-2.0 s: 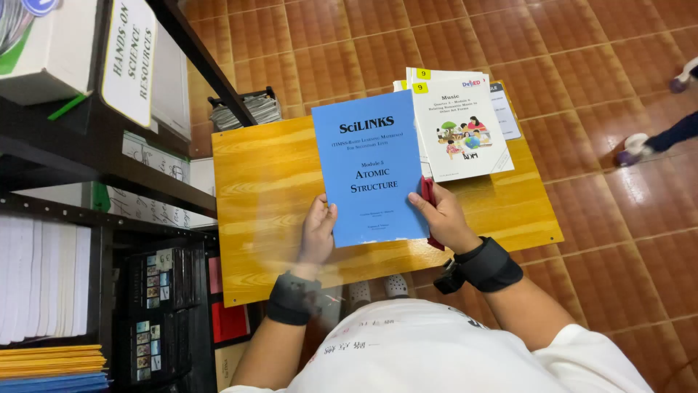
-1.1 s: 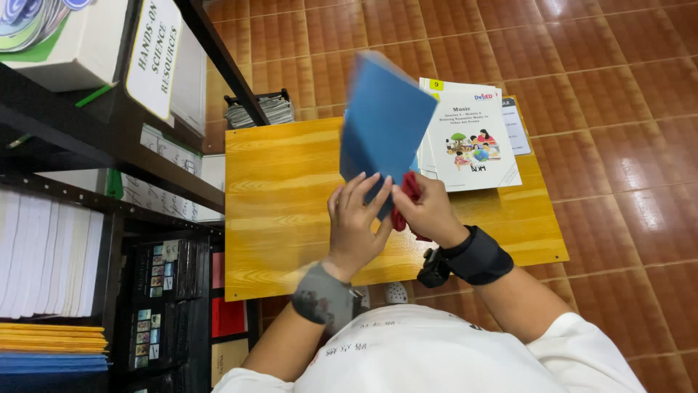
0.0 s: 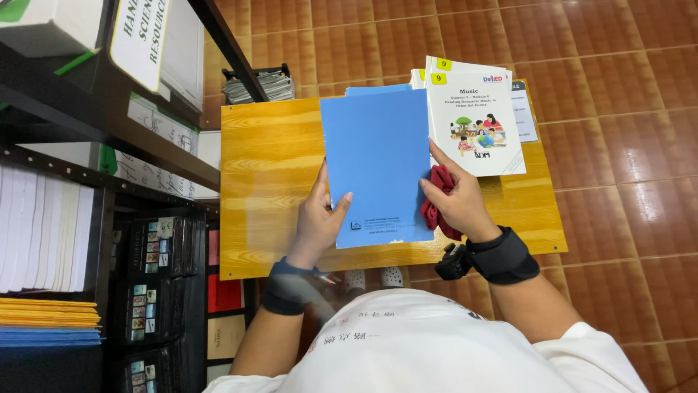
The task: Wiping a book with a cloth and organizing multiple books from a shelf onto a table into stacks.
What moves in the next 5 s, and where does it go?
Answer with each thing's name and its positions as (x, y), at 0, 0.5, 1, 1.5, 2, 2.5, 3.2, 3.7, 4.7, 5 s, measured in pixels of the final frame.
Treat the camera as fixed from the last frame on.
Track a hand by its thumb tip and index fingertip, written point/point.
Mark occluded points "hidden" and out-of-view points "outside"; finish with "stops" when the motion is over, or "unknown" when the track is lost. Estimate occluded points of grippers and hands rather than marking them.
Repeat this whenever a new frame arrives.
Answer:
blue SciLINKS Atomic Structure booklet: (377, 168) (377, 168) (349, 151) (389, 122) (391, 155) (391, 164) (387, 170) (381, 156) (386, 155) (387, 147)
dark red cloth: (438, 201) (439, 199) (425, 192) (425, 195) (455, 195) (451, 203) (447, 203) (416, 157) (368, 190) (368, 182)
left hand: (349, 195)/(326, 155) (350, 195)/(325, 156) (340, 180)/(323, 152) (374, 185)/(367, 147) (335, 179)/(345, 189) (342, 188)/(346, 203) (328, 198)/(344, 209) (346, 185)/(349, 163) (348, 189)/(350, 167) (348, 182)/(353, 157)
right hand: (422, 184)/(428, 140) (423, 185)/(428, 140) (408, 178)/(419, 140) (416, 157)/(407, 146) (438, 164)/(426, 153) (437, 174)/(436, 182) (434, 177)/(431, 175) (413, 165)/(427, 130) (370, 203)/(366, 168) (374, 204)/(360, 174)

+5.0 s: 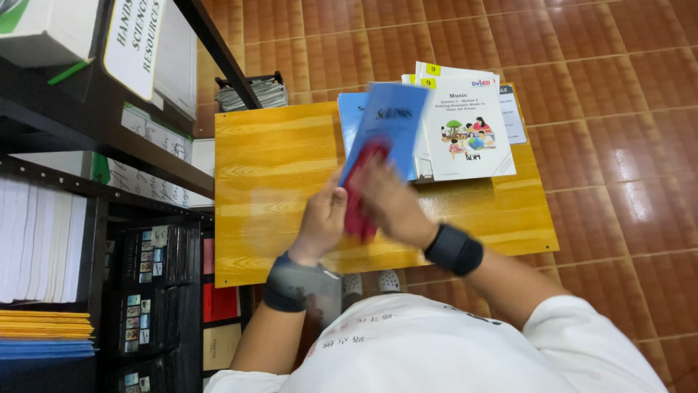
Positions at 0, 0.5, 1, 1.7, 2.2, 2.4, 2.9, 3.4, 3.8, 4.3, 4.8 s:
blue SciLINKS Atomic Structure booklet: (382, 153) (395, 157) (379, 152) (363, 144) (361, 137) (351, 139) (343, 128) (355, 137) (385, 152) (376, 159) (381, 206)
dark red cloth: (364, 188) (393, 152) (387, 149) (346, 185) (346, 176) (355, 184) (343, 190) (339, 192) (368, 146) (392, 138) (347, 201)
left hand: (344, 186)/(349, 163) (355, 200)/(359, 177) (344, 207)/(346, 185) (327, 190)/(331, 169) (327, 185)/(325, 162) (316, 181)/(322, 161) (320, 173)/(314, 149) (317, 181)/(323, 158) (337, 189)/(343, 170) (340, 201)/(346, 180) (362, 211)/(361, 205)
right hand: (370, 209)/(356, 179) (376, 176)/(399, 135) (367, 169)/(398, 123) (348, 205)/(342, 173) (340, 206)/(333, 173) (365, 204)/(348, 178) (360, 213)/(331, 192) (345, 213)/(325, 188) (368, 158)/(360, 130) (382, 155)/(400, 114) (353, 192)/(352, 182)

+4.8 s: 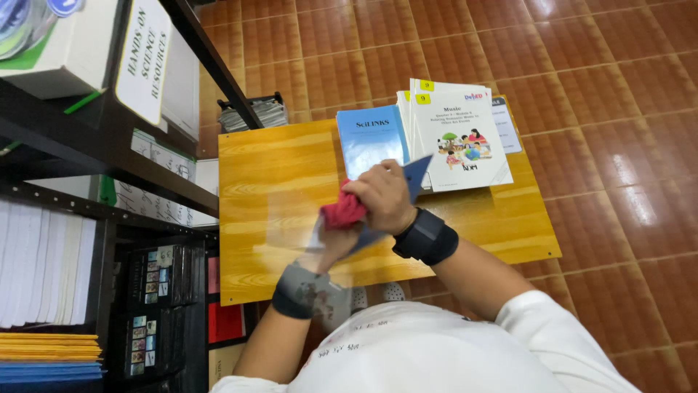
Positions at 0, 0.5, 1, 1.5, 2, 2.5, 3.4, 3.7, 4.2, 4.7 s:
blue SciLINKS Atomic Structure booklet: (380, 213) (380, 221) (375, 221) (369, 221) (365, 224) (357, 238) (366, 224) (364, 231) (360, 228) (361, 211)
dark red cloth: (344, 209) (360, 208) (383, 195) (398, 187) (399, 198) (373, 215) (398, 200) (370, 221) (375, 216) (413, 177)
left hand: (361, 219)/(360, 213) (367, 220)/(366, 209) (364, 221)/(369, 206) (359, 225)/(360, 218) (362, 228)/(362, 220) (355, 230)/(362, 212) (355, 226)/(356, 220) (382, 240)/(373, 217) (360, 233)/(364, 213) (336, 229)/(335, 221)
right hand: (350, 200)/(347, 189) (357, 202)/(365, 187) (380, 182)/(387, 175) (390, 180)/(399, 175) (392, 189)/(409, 183) (368, 206)/(379, 196) (386, 204)/(404, 187) (360, 219)/(375, 200) (373, 203)/(383, 191) (414, 163)/(422, 157)

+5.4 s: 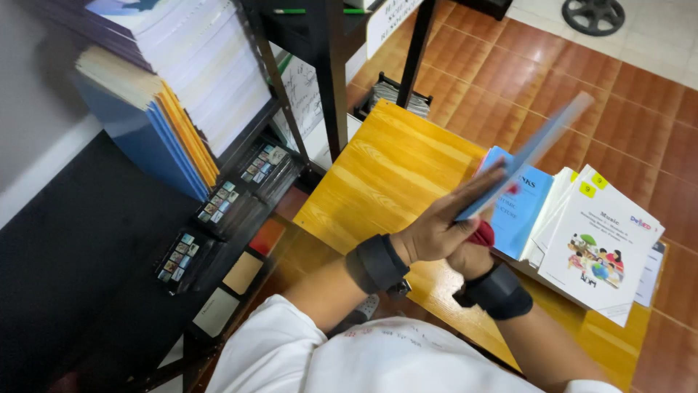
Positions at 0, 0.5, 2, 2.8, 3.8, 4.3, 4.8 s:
blue SciLINKS Atomic Structure booklet: (521, 159) (550, 167) (499, 170) (492, 160) (515, 208) (490, 203) (495, 180)
dark red cloth: (481, 233) (495, 213) (596, 240) (478, 222) (499, 235) (504, 256) (493, 245)
left hand: (484, 220)/(503, 175) (494, 219)/(524, 179) (464, 199)/(471, 205) (443, 187)/(469, 188) (465, 226)/(459, 235) (441, 225)/(430, 238) (499, 229)/(486, 178)
right hand: (452, 231)/(480, 191) (461, 224)/(497, 189) (605, 236)/(603, 233) (461, 230)/(477, 201) (474, 236)/(532, 210) (512, 248)/(505, 238) (489, 254)/(505, 231)

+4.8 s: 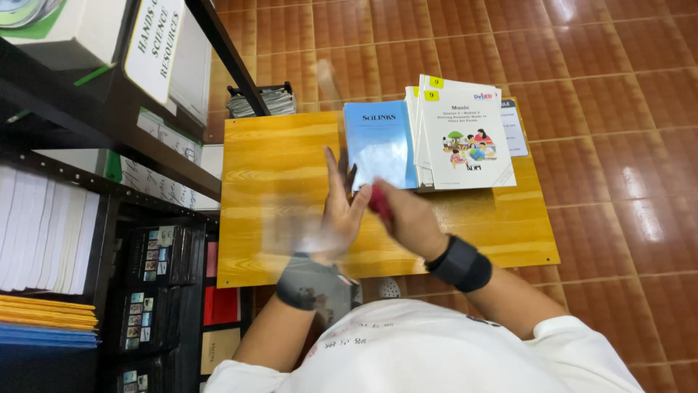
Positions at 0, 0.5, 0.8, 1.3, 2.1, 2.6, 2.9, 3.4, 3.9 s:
blue SciLINKS Atomic Structure booklet: (339, 147) (348, 160) (377, 178) (357, 162) (305, 153) (337, 159) (313, 143) (393, 147) (397, 165)
dark red cloth: (378, 200) (416, 178) (361, 200) (360, 201) (324, 207) (371, 154) (386, 194) (433, 176) (449, 175)
left hand: (370, 187)/(333, 149) (330, 181)/(344, 174) (338, 199)/(364, 179) (348, 204)/(357, 192) (292, 197)/(292, 175) (317, 199)/(318, 180) (306, 182)/(308, 168) (413, 215)/(401, 153) (353, 186)/(360, 173)
right hand: (381, 209)/(379, 183) (407, 180)/(418, 169) (364, 214)/(351, 179) (367, 225)/(356, 196) (343, 208)/(323, 192) (369, 148)/(366, 129) (391, 192)/(380, 177) (414, 174)/(413, 162) (438, 165)/(431, 156)

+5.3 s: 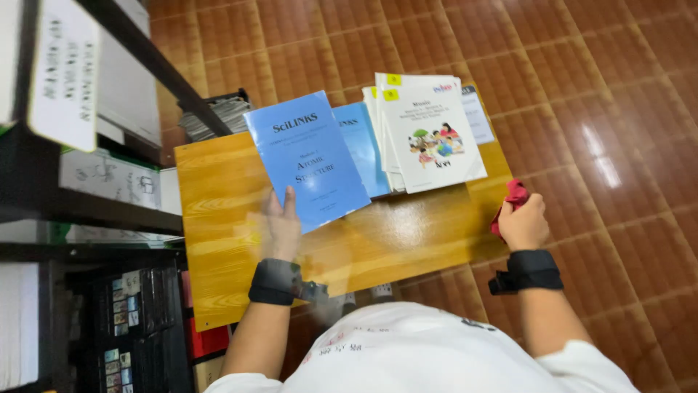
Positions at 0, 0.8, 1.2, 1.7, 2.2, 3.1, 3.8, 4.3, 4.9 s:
blue SciLINKS Atomic Structure booklet: (306, 162) (324, 152) (330, 156) (339, 160) (328, 162) (345, 158) (349, 152) stops
dark red cloth: (510, 202) (498, 205) (504, 218) stops
left hand: (291, 186)/(290, 179) (309, 172)/(310, 167) (312, 171)/(312, 165) (316, 179)/(314, 170) (306, 185)/(307, 177) (328, 179)/(304, 158) (353, 189)/(312, 158) (358, 193)/(311, 159) (354, 203)/(313, 160)
right hand: (506, 196)/(529, 198) (486, 216)/(498, 210) (462, 216)/(471, 208) (379, 210)/(388, 162) (362, 218)/(368, 166) (370, 206)/(383, 171) (376, 200)/(377, 180) (377, 202)/(371, 179) (486, 222)/(501, 202)

